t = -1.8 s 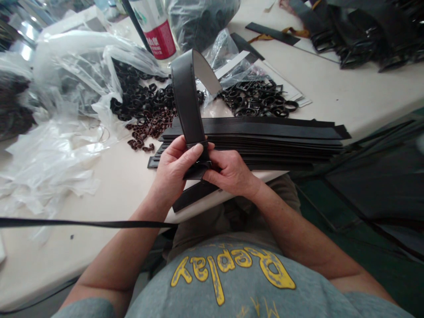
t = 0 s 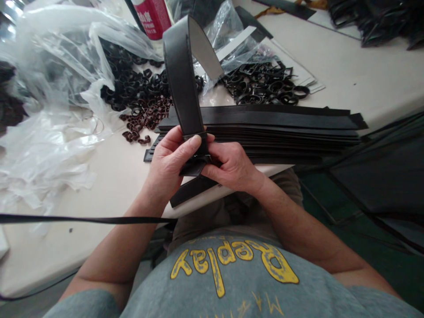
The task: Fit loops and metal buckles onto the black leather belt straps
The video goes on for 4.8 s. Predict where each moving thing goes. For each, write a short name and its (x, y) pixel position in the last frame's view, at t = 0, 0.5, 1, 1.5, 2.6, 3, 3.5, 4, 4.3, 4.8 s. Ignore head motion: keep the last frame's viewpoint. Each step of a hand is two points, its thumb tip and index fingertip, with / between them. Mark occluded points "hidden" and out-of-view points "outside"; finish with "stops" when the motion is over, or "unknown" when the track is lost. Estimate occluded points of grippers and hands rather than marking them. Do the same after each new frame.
black leather strap with buckle: (181, 72) (181, 74) (184, 72) (184, 71) (158, 76) (155, 88) (154, 92) (145, 93) (151, 91) (165, 83)
left hand: (202, 136)/(200, 132) (203, 137)/(200, 132) (202, 136)/(200, 132) (203, 136)/(201, 131) (197, 141)/(201, 124) (196, 134)/(195, 128) (176, 119)/(189, 127) (192, 132)/(197, 131) (200, 134)/(205, 134) (197, 138)/(212, 126)
right hand: (196, 166)/(204, 166) (196, 167)/(205, 167) (196, 167)/(205, 167) (195, 165)/(205, 167) (201, 151)/(210, 163) (195, 157)/(199, 157) (198, 154)/(203, 164) (197, 147)/(196, 152) (196, 149)/(198, 157) (206, 142)/(206, 156)

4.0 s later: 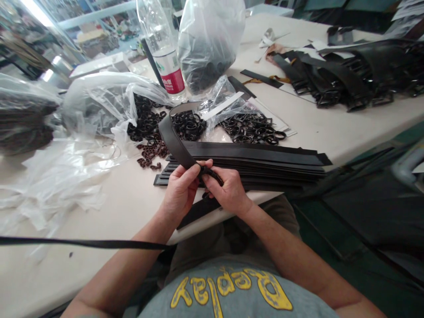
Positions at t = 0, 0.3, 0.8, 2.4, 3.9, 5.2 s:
black leather strap with buckle: (174, 141) (176, 141) (185, 145) hidden (295, 88) (295, 88)
black leather strap: (258, 155) (258, 155) (258, 155) (258, 155) (221, 167) (230, 189)
left hand: (201, 165)/(203, 163) (206, 167)/(209, 166) (203, 169)/(214, 160) (235, 202)/(240, 197) (199, 163)/(204, 171) (222, 183)/(226, 181)
right hand: (202, 176)/(200, 179) (201, 177)/(202, 183) (210, 172)/(208, 182) unknown

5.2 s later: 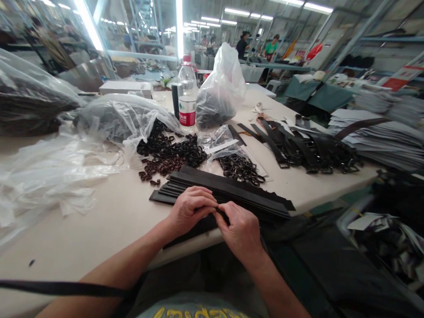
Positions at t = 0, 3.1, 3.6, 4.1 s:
black leather strap: (222, 214) (304, 271) hidden hidden
left hand: (215, 208)/(218, 207) (238, 170)/(235, 168) (249, 180)/(247, 172) (242, 162)/(233, 161)
right hand: (217, 208)/(217, 214) (307, 278)/(301, 273) unknown

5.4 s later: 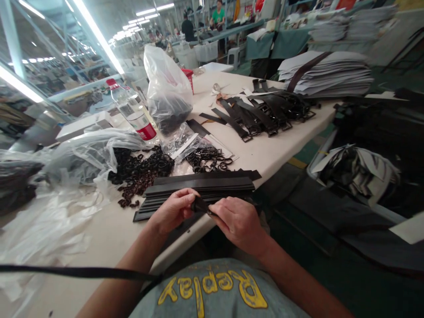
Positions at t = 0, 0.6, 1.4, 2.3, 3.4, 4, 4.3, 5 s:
black leather strap: (207, 208) (218, 216) (207, 229) hidden hidden (233, 222) (232, 224) (241, 211)
black belt loop: (197, 203) (210, 213) hidden hidden hidden hidden hidden hidden
left hand: (195, 197)/(196, 200) (203, 204)/(204, 203) (202, 225)/(210, 219) (103, 214)/(108, 213) (140, 215)/(143, 215) (178, 211)/(177, 213) (180, 199)/(175, 200) (199, 169)/(195, 170)
right hand: (212, 212)/(211, 214) (218, 217)/(216, 218) (205, 231)/(200, 225) unknown

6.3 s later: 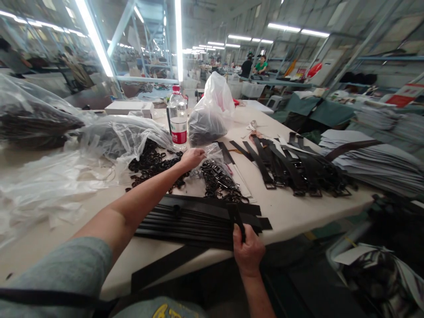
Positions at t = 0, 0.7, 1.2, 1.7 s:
small clear plastic bag with white strip: (209, 159) (210, 153) (207, 149) (212, 161)
left hand: (205, 155)/(205, 159) (210, 137)/(214, 138) (203, 128)/(207, 128) (211, 141)/(217, 140)

